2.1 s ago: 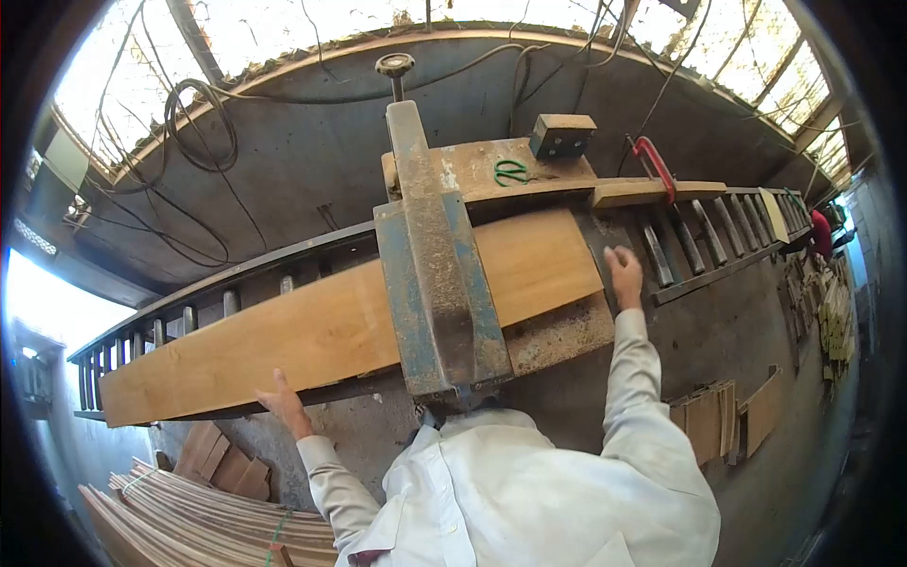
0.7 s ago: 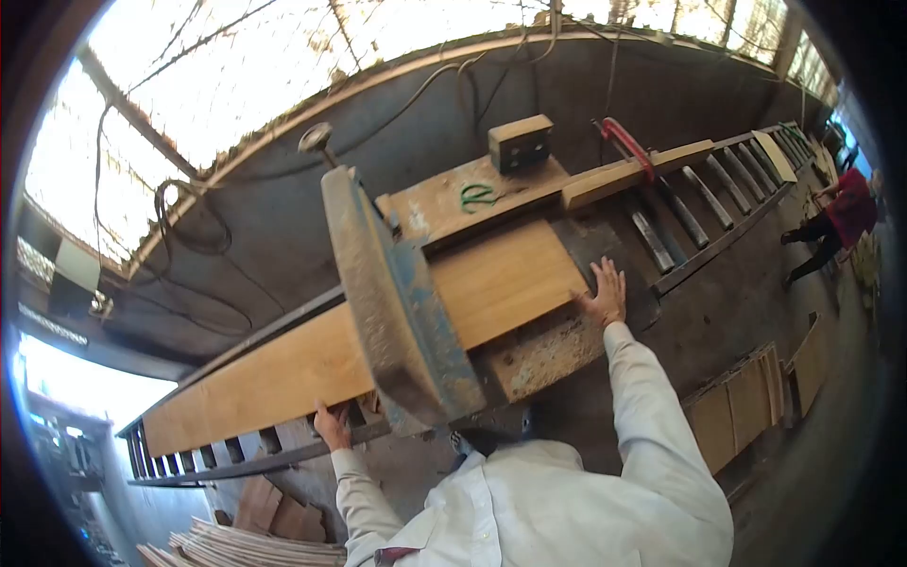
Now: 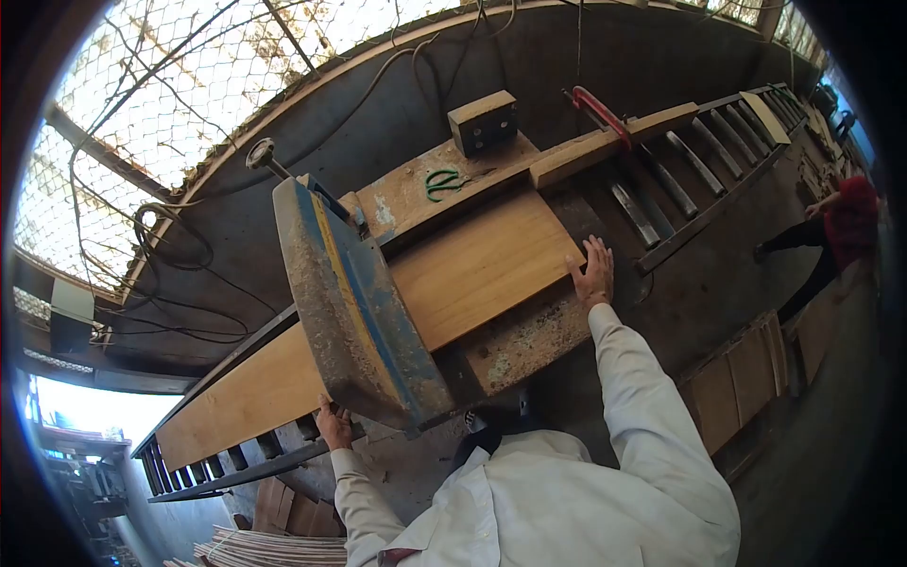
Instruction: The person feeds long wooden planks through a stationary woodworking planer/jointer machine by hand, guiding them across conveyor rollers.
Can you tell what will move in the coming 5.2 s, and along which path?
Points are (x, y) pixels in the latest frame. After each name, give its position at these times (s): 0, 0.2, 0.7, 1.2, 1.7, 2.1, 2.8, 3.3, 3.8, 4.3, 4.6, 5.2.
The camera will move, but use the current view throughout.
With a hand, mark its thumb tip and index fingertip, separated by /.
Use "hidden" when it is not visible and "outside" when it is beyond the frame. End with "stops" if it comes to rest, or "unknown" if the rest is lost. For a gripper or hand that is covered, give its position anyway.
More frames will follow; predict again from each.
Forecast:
light wooden plank: (291, 376) (295, 373) (314, 360) (292, 376) (277, 387) (279, 382) (310, 365) (274, 384) (257, 396) (300, 367) (315, 359) (311, 357)
short wooden board: hidden hidden hidden hidden hidden hidden hidden (622, 228) (656, 205) stops
left hand: (323, 399)/(330, 396) (310, 403)/(321, 400) (302, 404)/(314, 404) (315, 402)/(314, 406) (308, 405)/(318, 412) (309, 403)/(316, 409) (302, 402)/(313, 410) (302, 404)/(315, 408) (298, 409)/(310, 406) (291, 417)/(300, 413) (305, 405)/(313, 402) (343, 387)/(354, 387)

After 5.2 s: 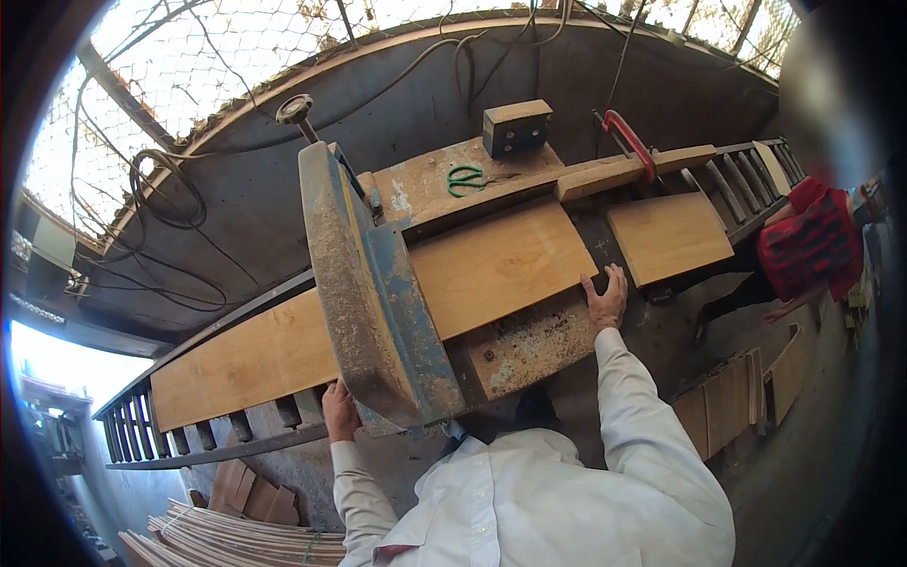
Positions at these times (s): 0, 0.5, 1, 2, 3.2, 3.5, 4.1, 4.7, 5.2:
light wooden plank: (309, 340) (335, 329) (325, 334) (332, 335) (252, 359) (287, 348) (418, 289) (330, 331) (340, 329)
short wooden board: hidden hidden hidden (509, 266) (693, 231) (693, 231) (693, 231) hidden hidden
left hand: (338, 376)/(348, 377) (295, 389)/(304, 387) (296, 388)/(309, 391) (297, 386)/(309, 389) (275, 388)/(280, 379) (339, 378)/(338, 377) (296, 376)/(306, 377) (321, 370)/(335, 371) (291, 383)/(304, 385)
right hand: (585, 278)/(609, 269) (588, 277)/(609, 267) (585, 277)/(607, 267) (518, 300)/(515, 298) (595, 307)/(611, 285) (589, 305)/(610, 280) (582, 280)/(605, 263) (577, 277)/(598, 260) (575, 278)/(599, 260)

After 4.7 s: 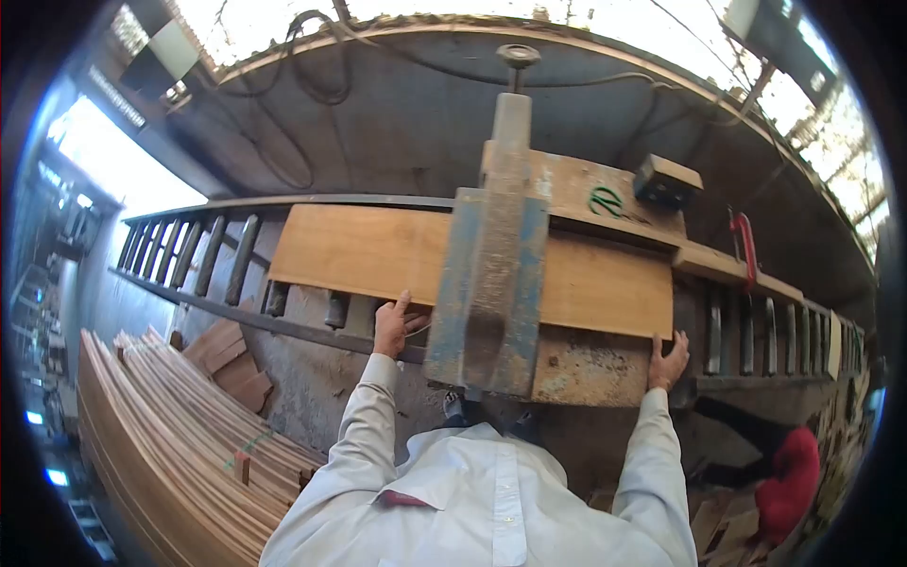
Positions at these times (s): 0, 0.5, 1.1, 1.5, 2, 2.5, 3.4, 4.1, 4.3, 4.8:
light wooden plank: (432, 262) (443, 265) (449, 264) (448, 262) (450, 263) (452, 264) (373, 256) (543, 293) (582, 301) (596, 303)
short wooden board: hidden hidden hidden hidden hidden (618, 307) (763, 357) stops
left hand: (403, 291)/(412, 299) (364, 287)/(373, 296) (365, 287)/(373, 297) (364, 286)/(372, 298) (367, 285)/(369, 296) (364, 286)/(371, 295) (372, 286)/(374, 280) (398, 293)/(396, 281) (431, 316)/(434, 301) (453, 334)/(457, 318)
right hand: (657, 337)/(679, 332) (656, 336)/(678, 333) (658, 336)/(683, 333) (662, 336)/(684, 334) (617, 336)/(610, 332) (601, 331)/(598, 326) (668, 368)/(683, 361) (663, 355)/(682, 349) (659, 358)/(675, 351) (670, 349)/(689, 344)

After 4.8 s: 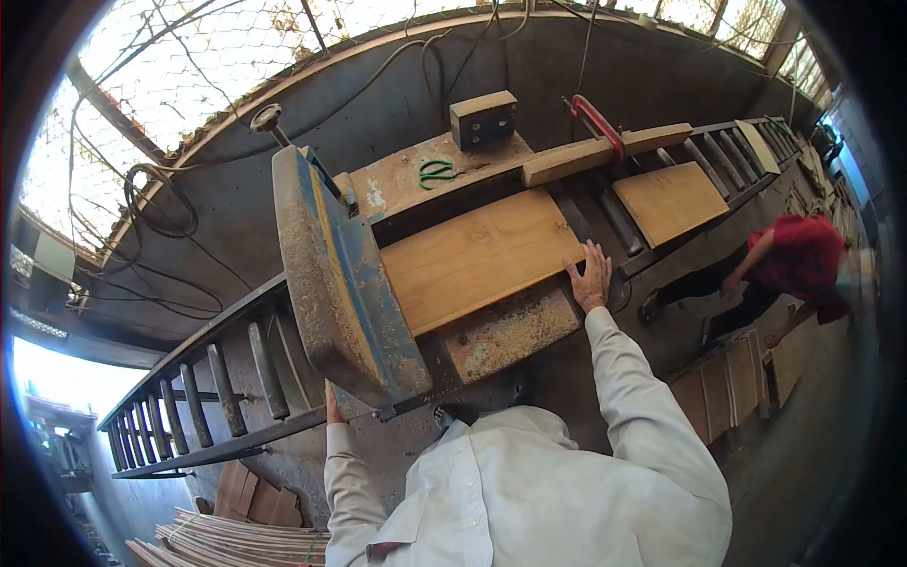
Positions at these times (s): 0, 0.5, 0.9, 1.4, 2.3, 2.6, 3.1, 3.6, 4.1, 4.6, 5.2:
light wooden plank: (456, 269) (456, 266) (452, 265) (460, 262) (471, 260) (475, 258) (467, 259) (461, 268) (525, 267) (649, 212) hidden
left hand: (349, 372)/(348, 357) (353, 366)/(351, 351) (340, 364)/(337, 350) (308, 474)/(312, 470) (387, 467)/(392, 469) (384, 463)/(389, 462) (407, 479)/(413, 482) (412, 486)/(415, 491) (394, 467)/(394, 469) (437, 478)/(433, 482) (472, 527)/(476, 528)
right hand: (566, 260)/(586, 243) (572, 255)/(589, 241) (572, 255)/(589, 241) (572, 255)/(589, 240) (571, 253)/(589, 239) (580, 251)/(592, 242) (519, 270)/(516, 273) (476, 293)/(473, 295) (590, 281)/(588, 278) (666, 224)/(662, 218) (506, 438)/(499, 430)

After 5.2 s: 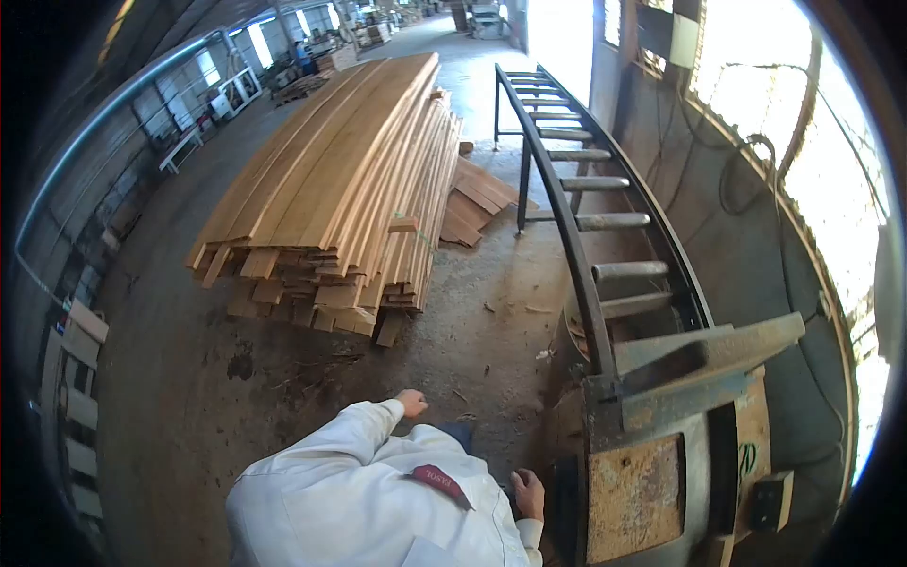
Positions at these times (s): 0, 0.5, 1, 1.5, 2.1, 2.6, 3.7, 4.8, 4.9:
long wooden plank with a cracked end: (347, 142) (347, 142) (347, 142) (347, 142) (354, 151) (354, 154) (337, 215) (335, 244) (335, 247)
left hand: (427, 406)/(422, 407) (343, 396)/(347, 401) (279, 303)/(284, 304) (274, 243)/(283, 247) (279, 240)/(287, 246) (284, 245)/(292, 248) (255, 322)/(260, 331) (243, 371)/(249, 378) (229, 359)/(238, 364)
right hand: (516, 475)/(522, 470) (499, 480)/(506, 483) (432, 377)/(437, 379) (337, 251)/(340, 252) (319, 237)/(334, 243) (314, 235)/(329, 241) (296, 323)/(304, 324) (272, 393)/(289, 394) (258, 389)/(271, 388)

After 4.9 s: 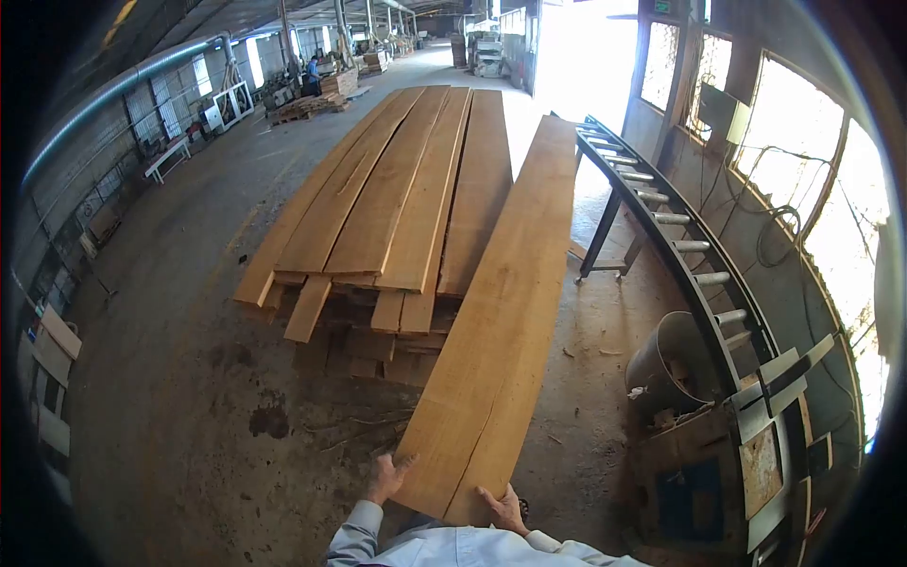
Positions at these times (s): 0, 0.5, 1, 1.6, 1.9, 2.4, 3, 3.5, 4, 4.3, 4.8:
long wooden plank with a cracked end: (513, 298) (524, 319) (607, 331) (658, 353) (677, 339) (669, 329) (697, 362) (733, 354) (702, 298) (704, 286) (721, 311)
left hand: (417, 459)/(403, 458) (387, 435)/(373, 432) (558, 463)/(548, 467) (660, 492)/(646, 497) (658, 408)/(650, 416) (682, 307)/(680, 320) (716, 320)/(711, 330) (716, 308)/(708, 301) (732, 310)/(721, 292) (738, 308)/(728, 291) (738, 304)/(733, 291)
right hand: (480, 488)/(486, 480) (443, 489)/(442, 484) (647, 506)/(627, 492) (693, 510)/(681, 500) (712, 507)/(704, 502) (725, 499)/(717, 500) (765, 490)/(757, 495) (770, 492)/(777, 505) (770, 500)/(768, 524) (780, 478)/(777, 506) (767, 497)/(769, 517)

